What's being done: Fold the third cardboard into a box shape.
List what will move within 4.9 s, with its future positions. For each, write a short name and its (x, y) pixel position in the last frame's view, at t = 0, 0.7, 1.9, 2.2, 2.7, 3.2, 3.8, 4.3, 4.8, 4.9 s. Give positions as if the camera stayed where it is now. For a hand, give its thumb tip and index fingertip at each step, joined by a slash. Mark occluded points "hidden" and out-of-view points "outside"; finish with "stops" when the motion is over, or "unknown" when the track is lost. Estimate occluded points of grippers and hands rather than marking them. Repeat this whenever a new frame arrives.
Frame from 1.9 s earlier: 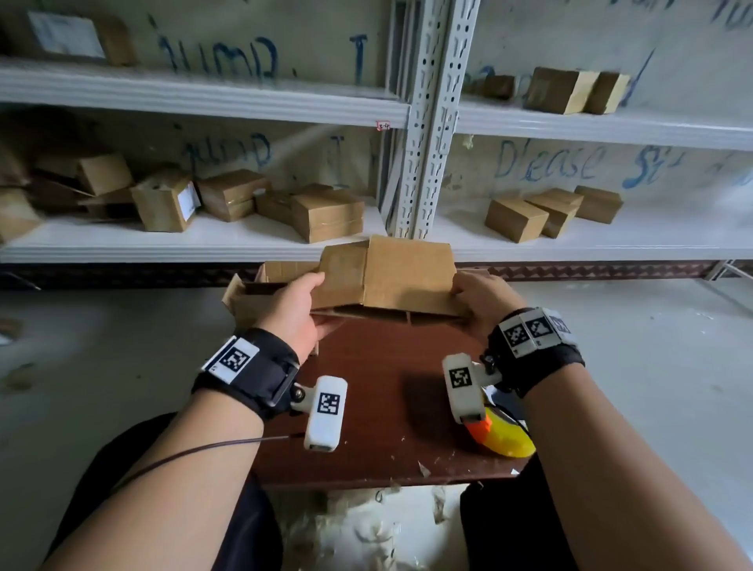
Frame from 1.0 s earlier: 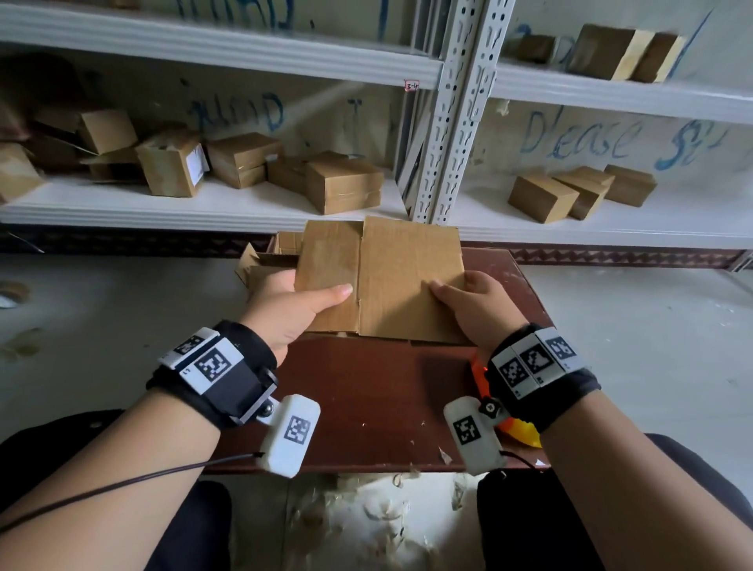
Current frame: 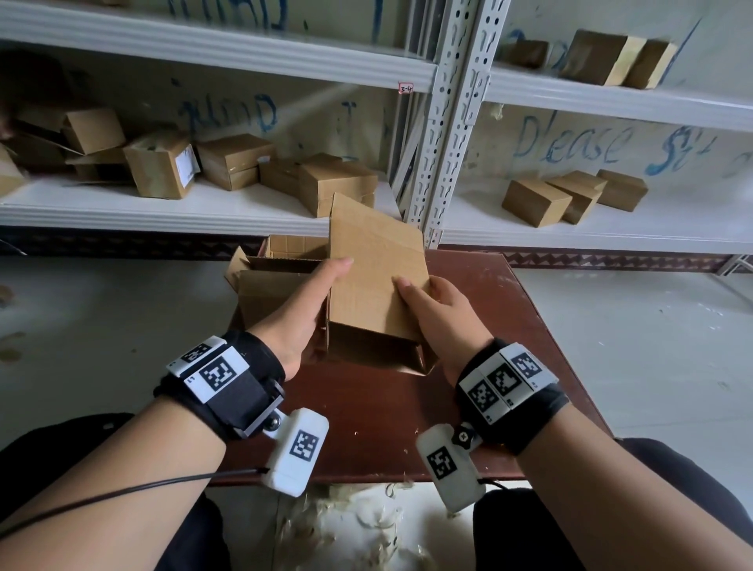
small brown cardboard box: (374, 283) (401, 281) (385, 300) (394, 296) (399, 286) (402, 291) (381, 292) (389, 294) (381, 285) (382, 284)
left hand: (353, 257)/(362, 271) (311, 222)/(359, 270) (380, 294)/(376, 299) (368, 267)/(365, 313) (357, 256)/(354, 306) (361, 258)/(341, 316) (320, 235)/(334, 295) (355, 277)/(366, 289) (341, 246)/(352, 268) (337, 239)/(349, 276)
right hand: (398, 274)/(405, 289) (468, 270)/(467, 279) (450, 283)/(422, 259) (451, 284)/(421, 259) (444, 291)/(439, 285) (446, 295)/(435, 297) (419, 301)/(409, 303) (445, 263)/(420, 305) (395, 293)/(411, 252) (399, 292)/(423, 247)

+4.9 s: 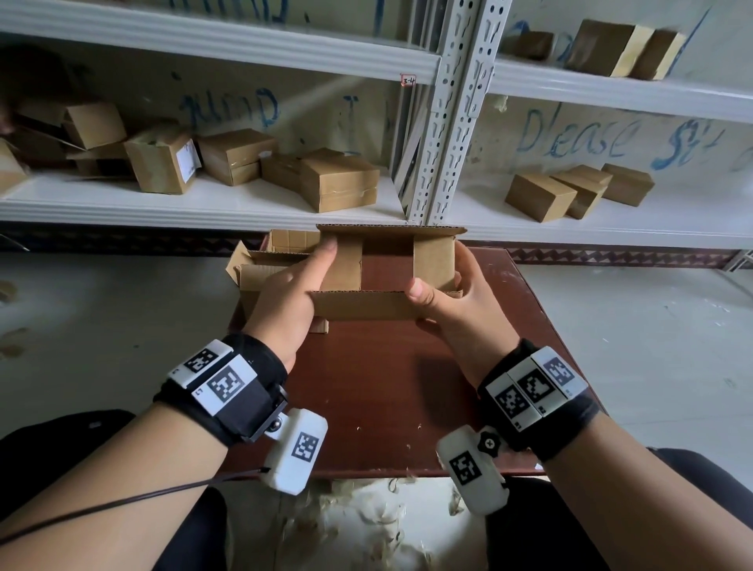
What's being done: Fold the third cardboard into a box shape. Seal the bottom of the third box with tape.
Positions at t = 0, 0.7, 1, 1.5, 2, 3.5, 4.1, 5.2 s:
small brown cardboard box: (386, 273) (394, 319) (383, 355) (383, 371) (392, 369) stops
orange tape dispenser with yellow roll: (486, 399) (486, 399) (486, 399) (486, 399) (486, 399) (516, 361) (450, 403) (452, 431)
left hand: (339, 230)/(352, 268) (349, 260)/(343, 290) (357, 285)/(336, 332) (360, 318)/(346, 354) (379, 295)/(356, 280) (440, 324)/(445, 333) (399, 308)/(407, 330) (376, 343)/(380, 350)
right hand: (403, 284)/(426, 239) (419, 272)/(428, 279) (414, 286)/(422, 314) (404, 321)/(423, 355) (421, 276)/(440, 307) (513, 319)/(509, 324) (439, 352)/(432, 348) (427, 395)/(428, 392)

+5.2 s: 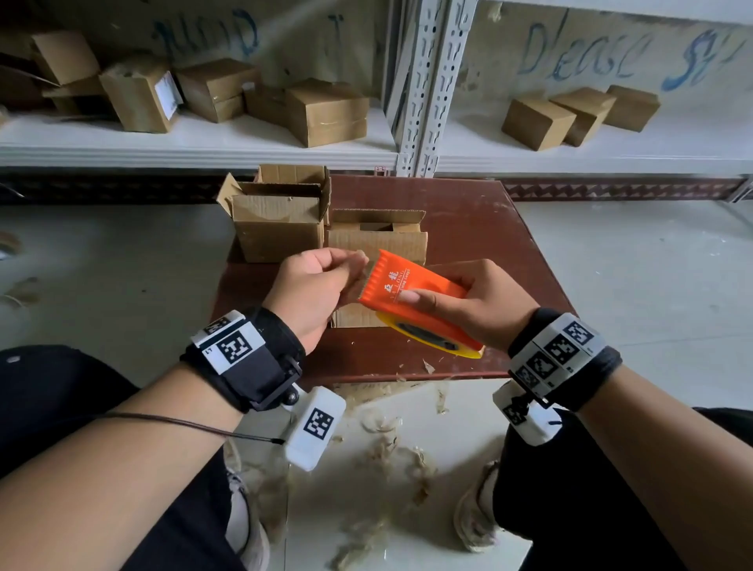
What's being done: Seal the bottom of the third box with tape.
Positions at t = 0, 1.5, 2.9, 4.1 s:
orange tape dispenser with yellow roll: (418, 304) (494, 312) (506, 306) (506, 306)
strip of clear tape: hidden (370, 251) (384, 194) (322, 226)
left hand: (360, 255)/(365, 262) (295, 185)/(290, 184) (381, 140)/(387, 146) (312, 115)/(320, 124)
right hand: (404, 291)/(405, 291) (474, 299)/(496, 294) (349, 266)/(335, 300) (337, 312)/(332, 316)

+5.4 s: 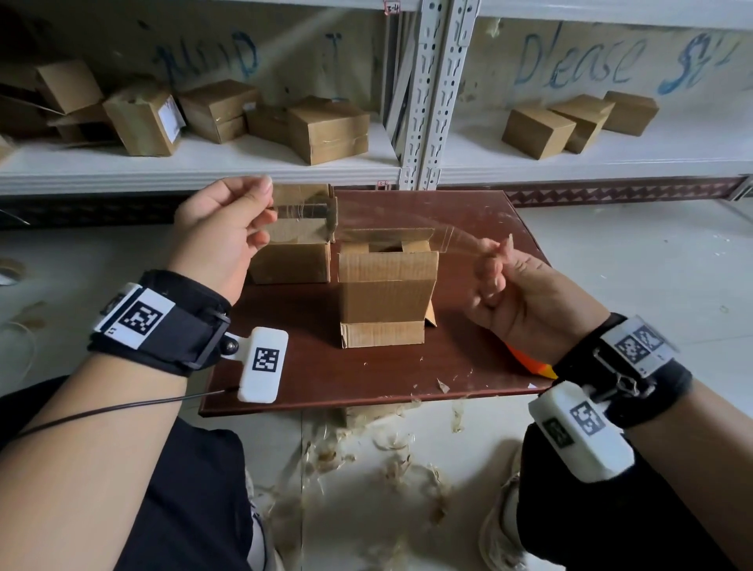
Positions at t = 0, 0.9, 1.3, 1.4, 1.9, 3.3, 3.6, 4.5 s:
small brown cardboard box: (386, 288) (386, 288) (386, 288) (386, 288) (386, 288) (392, 308) stops
strip of clear tape: (376, 224) (373, 204) (377, 200) (377, 199) (368, 204) (397, 249) (397, 264) (392, 276)
left hand: (268, 188)/(267, 187) (262, 186)/(257, 183) (278, 190)/(258, 175) (285, 191)/(269, 180) (271, 175)/(269, 181) (316, 228)/(313, 238) (316, 234)/(310, 243) (319, 243)/(316, 246)
right hand: (499, 240)/(481, 245) (491, 223)/(489, 215) (485, 194)/(482, 192) (474, 199)/(471, 199) (447, 194)/(433, 203) (456, 239)/(457, 234) (453, 266)/(450, 263) (458, 285)/(456, 282)

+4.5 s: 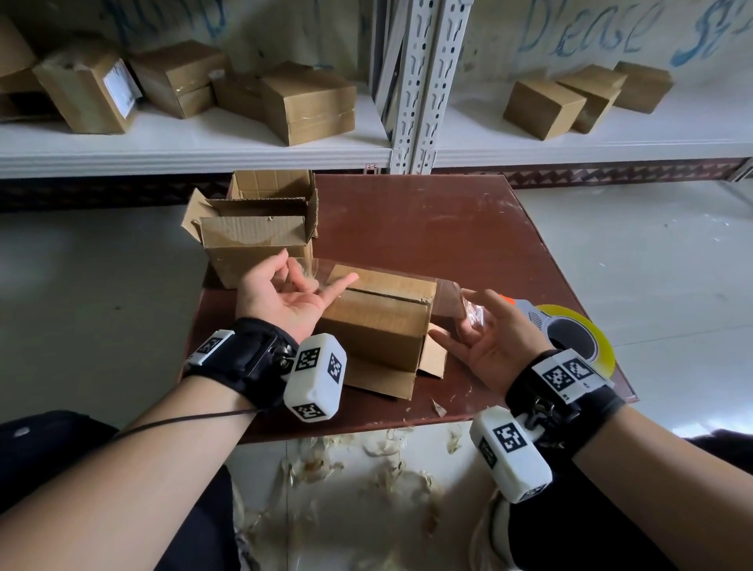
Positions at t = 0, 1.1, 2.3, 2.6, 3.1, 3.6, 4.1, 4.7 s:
strip of clear tape: (382, 288) (373, 294) (379, 284) (379, 280) (371, 271) (363, 276) (359, 292) (372, 293)
left hand: (295, 249)/(293, 250) (292, 265)/(299, 263) (306, 266)/(314, 268) (311, 237)/(319, 252) (335, 231)/(310, 222) (314, 248)/(281, 239) (292, 275)/(281, 278) (323, 297)/(322, 314)
right hand: (459, 300)/(457, 296) (443, 327)/(441, 317) (447, 281)/(438, 287) (437, 271)/(435, 278) (441, 270)/(438, 261) (433, 271)/(431, 262) (429, 272)/(428, 262) (424, 275)/(415, 273)

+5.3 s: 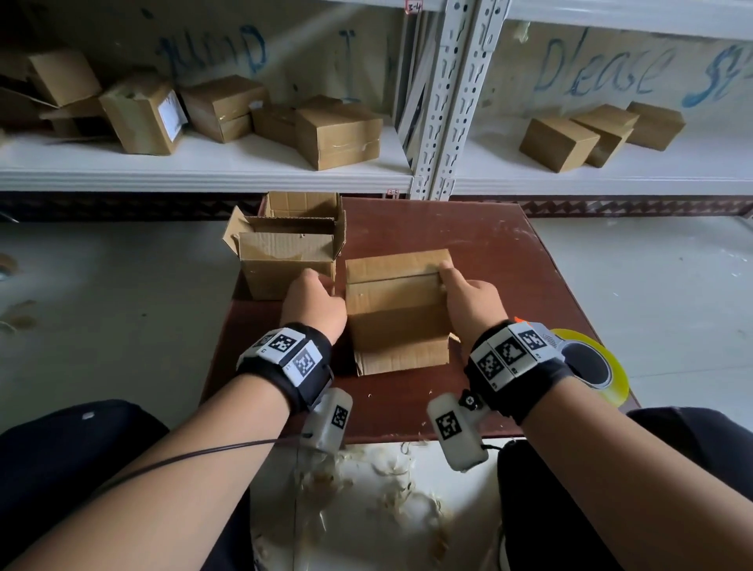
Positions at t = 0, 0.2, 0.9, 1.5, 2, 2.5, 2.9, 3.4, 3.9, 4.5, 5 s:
small brown cardboard box: (398, 308) (401, 286) (382, 249) (389, 250) (402, 254) (411, 257) (423, 250) (401, 253) (407, 254) (408, 227) (412, 229)
strip of clear tape: (395, 277) (399, 251) (387, 216) (390, 214) (405, 220) (416, 231) (426, 239) (401, 241) (404, 236) (408, 230) (413, 232)
left hand: (329, 297)/(330, 287) (329, 267)/(332, 259) (301, 201)/(333, 244) (332, 196)/(343, 260) (367, 207)/(334, 264) (370, 214)/(343, 268) (405, 222)/(366, 245) (401, 231)/(342, 244) (395, 236)/(349, 234) (341, 193)/(344, 225) (386, 205)/(354, 222)
right hand: (447, 264)/(448, 295) (442, 241)/(437, 284) (442, 212)/(415, 269) (393, 229)/(419, 226) (421, 241)/(437, 234) (424, 259)/(448, 265) (427, 224)/(470, 249) (445, 216)/(455, 251) (420, 234)/(450, 246) (477, 197)/(466, 200) (448, 212)/(457, 233)

